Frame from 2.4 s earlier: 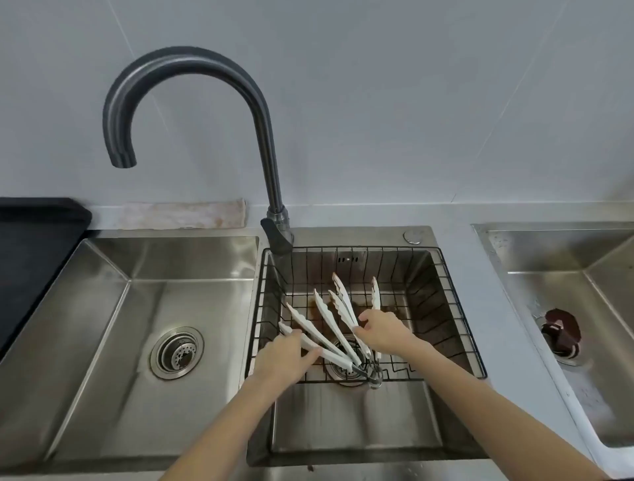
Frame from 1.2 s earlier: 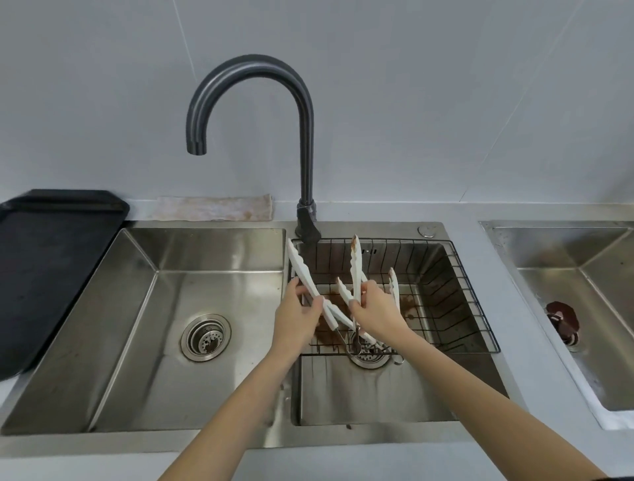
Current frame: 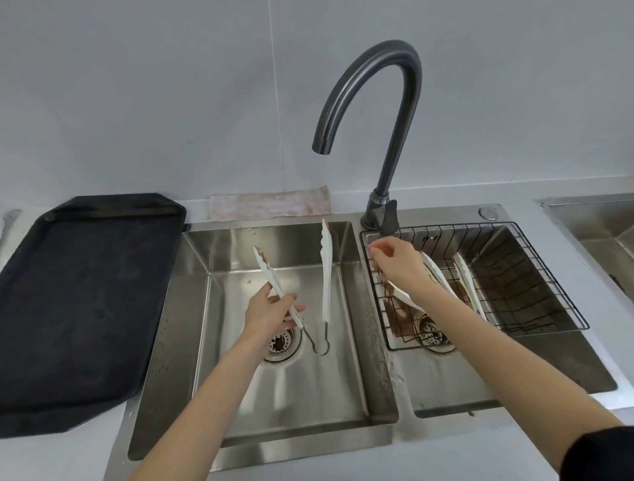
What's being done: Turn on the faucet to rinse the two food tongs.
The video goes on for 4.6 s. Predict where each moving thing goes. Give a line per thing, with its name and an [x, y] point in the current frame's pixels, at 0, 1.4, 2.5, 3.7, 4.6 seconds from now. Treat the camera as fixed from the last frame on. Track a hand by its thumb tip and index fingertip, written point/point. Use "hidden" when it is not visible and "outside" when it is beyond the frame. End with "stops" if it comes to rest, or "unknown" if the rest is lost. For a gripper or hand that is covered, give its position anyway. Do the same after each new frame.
white food tongs: [302, 290] [291, 290] [304, 293] [283, 271] [339, 270]
left hand: [292, 295]/[290, 283] [280, 295]/[277, 283] [289, 305]/[296, 295] [265, 271]/[258, 251] [317, 257]/[324, 251]
right hand: [373, 246]/[371, 243] [388, 220]/[390, 214] [327, 222]/[315, 245] [315, 221]/[307, 229] [345, 206]/[348, 197]

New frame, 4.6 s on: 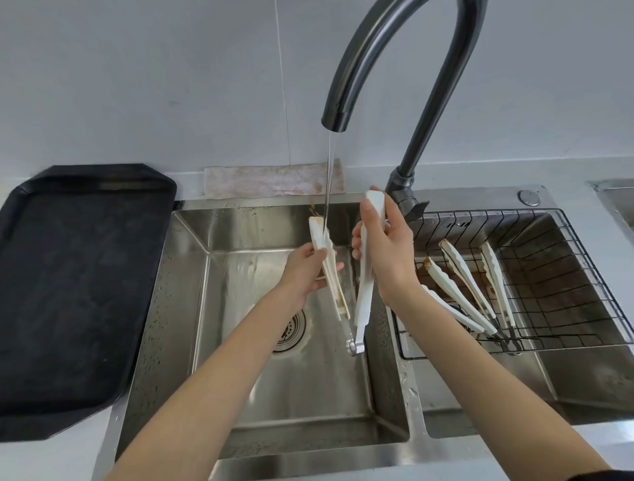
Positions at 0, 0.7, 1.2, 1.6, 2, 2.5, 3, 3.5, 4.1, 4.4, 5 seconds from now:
white food tongs: [350, 273] [356, 279] [343, 275] [330, 277] [305, 262] [335, 266] [356, 275] [319, 296] [311, 322] [310, 325] [311, 331]
left hand: [325, 252]/[333, 243] [329, 214]/[343, 217] [343, 220]/[357, 205] [313, 198]/[333, 228] [254, 214]/[274, 216] [315, 246]/[321, 232] [331, 257]/[337, 244] [295, 276]/[289, 269] [290, 308]/[293, 302] [289, 318]/[294, 310] [297, 296]/[293, 279]
right hand: [363, 199]/[367, 188] [389, 210]/[371, 211] [352, 239]/[330, 256] [353, 228]/[330, 230] [314, 201]/[313, 192] [346, 181]/[333, 197] [383, 201]/[365, 208] [333, 271]/[340, 274] [326, 303]/[327, 305] [323, 308]/[326, 305] [324, 292]/[331, 271]

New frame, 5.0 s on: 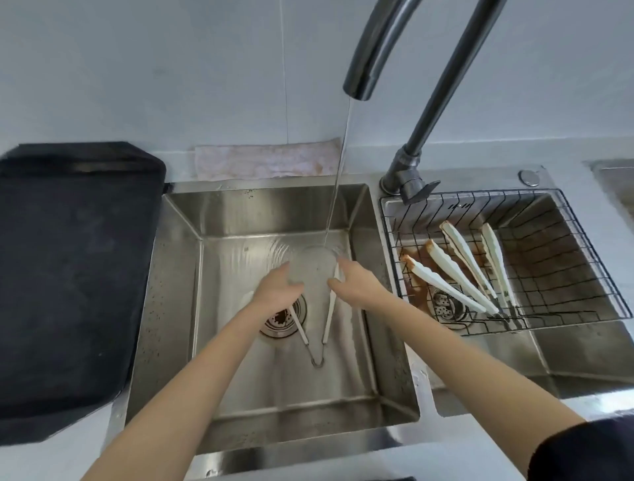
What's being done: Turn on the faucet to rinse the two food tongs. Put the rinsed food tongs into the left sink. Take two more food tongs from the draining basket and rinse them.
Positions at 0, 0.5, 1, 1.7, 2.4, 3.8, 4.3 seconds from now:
white food tongs: [479, 275] [479, 275] [479, 275] [482, 273] [487, 260] [384, 276] [306, 263]
left hand: [300, 280]/[294, 263] [341, 266]/[327, 229] [446, 281]/[423, 239] [494, 289]/[469, 261] [497, 264]/[469, 247] [366, 275]/[358, 276] [296, 265]/[283, 262]
right hand: [328, 276]/[333, 253] [380, 262]/[383, 225] [481, 271]/[476, 230] [514, 275]/[508, 251] [513, 260]/[510, 235] [411, 287]/[423, 247] [332, 260]/[337, 235]

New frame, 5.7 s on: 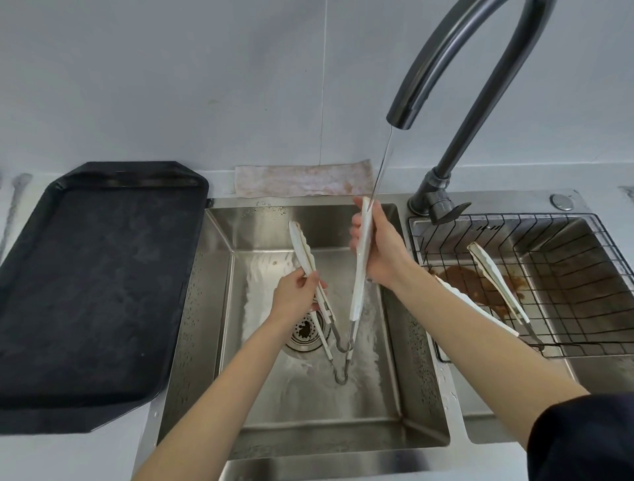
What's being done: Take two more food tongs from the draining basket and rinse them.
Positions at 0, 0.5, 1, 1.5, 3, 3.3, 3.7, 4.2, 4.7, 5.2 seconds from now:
white food tongs: [337, 270] [332, 269] [330, 267] [328, 255] [389, 268] [376, 269] [384, 275] [386, 277] [374, 259] [343, 320]
left hand: [314, 271]/[322, 277] [309, 271]/[318, 272] [309, 264]/[307, 257] [307, 252]/[304, 241] [366, 221]/[370, 219] [383, 207]/[382, 204] [375, 196]/[389, 211] [358, 214]/[365, 222] [358, 271]/[351, 248] [324, 325]/[316, 306]
right hand: [368, 201]/[353, 201] [368, 191]/[354, 191] [368, 219]/[366, 204] [355, 202]/[349, 200] [401, 244]/[389, 258] [379, 258]/[362, 276] [396, 256]/[377, 272] [409, 241]/[397, 248] [398, 232]/[400, 219] [371, 298]/[367, 294]

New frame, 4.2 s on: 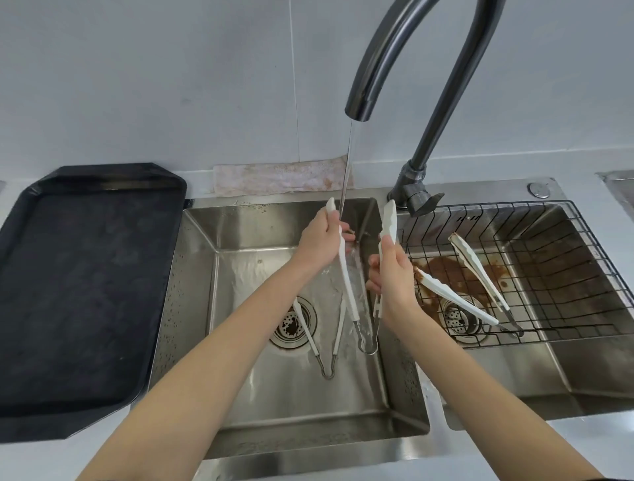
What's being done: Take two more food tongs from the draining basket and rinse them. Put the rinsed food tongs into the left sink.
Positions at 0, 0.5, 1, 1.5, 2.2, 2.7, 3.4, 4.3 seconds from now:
white food tongs: [364, 270] [351, 253] [326, 314] [323, 344] [324, 344] [325, 353] stops
left hand: [333, 209]/[342, 217] [336, 265]/[330, 243] [308, 321]/[300, 302] [306, 347]/[299, 332] [305, 340]/[299, 333] [320, 303]/[307, 284] [445, 284]/[436, 264] [462, 291]/[447, 282]
right hand: [385, 234]/[374, 241] [373, 225]/[376, 212] [353, 292]/[351, 288] [348, 321]/[352, 320] [342, 325]/[356, 314] [343, 301]/[353, 270] [482, 288]/[475, 255] [491, 280]/[483, 263]

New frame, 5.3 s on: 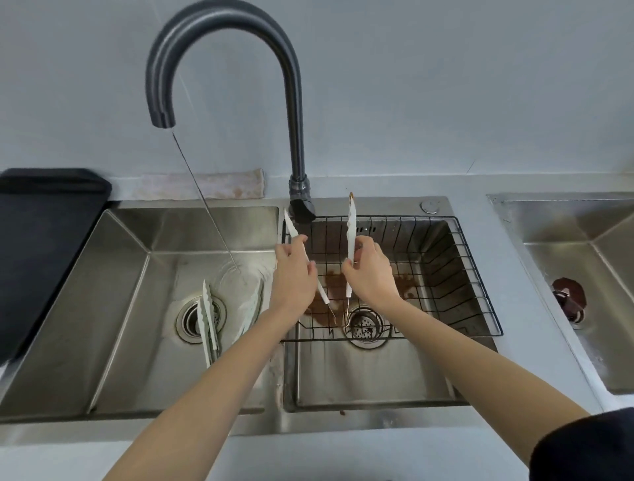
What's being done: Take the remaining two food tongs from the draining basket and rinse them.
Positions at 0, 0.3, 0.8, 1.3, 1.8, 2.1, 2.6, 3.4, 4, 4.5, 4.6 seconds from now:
white food tongs: [330, 260] [287, 270] [206, 284] [184, 274] [193, 271] [189, 265] [185, 266] [186, 251] [199, 257] [220, 269] [220, 275]
left hand: [310, 258]/[306, 232] [260, 269]/[253, 237] [183, 282]/[178, 262] [160, 275]/[167, 264] [172, 275]/[181, 265] [170, 273]/[179, 263] [162, 267]/[159, 253] [161, 245]/[151, 218] [173, 245]/[169, 221] [202, 242]/[204, 230] [206, 245]/[208, 233]
right hand: [346, 258]/[352, 237] [299, 270]/[310, 250] [218, 282]/[233, 257] [202, 233]/[190, 235] [218, 209]/[195, 228] [202, 215]/[185, 212] [212, 214]/[191, 221] [222, 210]/[207, 223] [229, 229]/[229, 228] [253, 254]/[232, 261] [252, 261]/[229, 269]

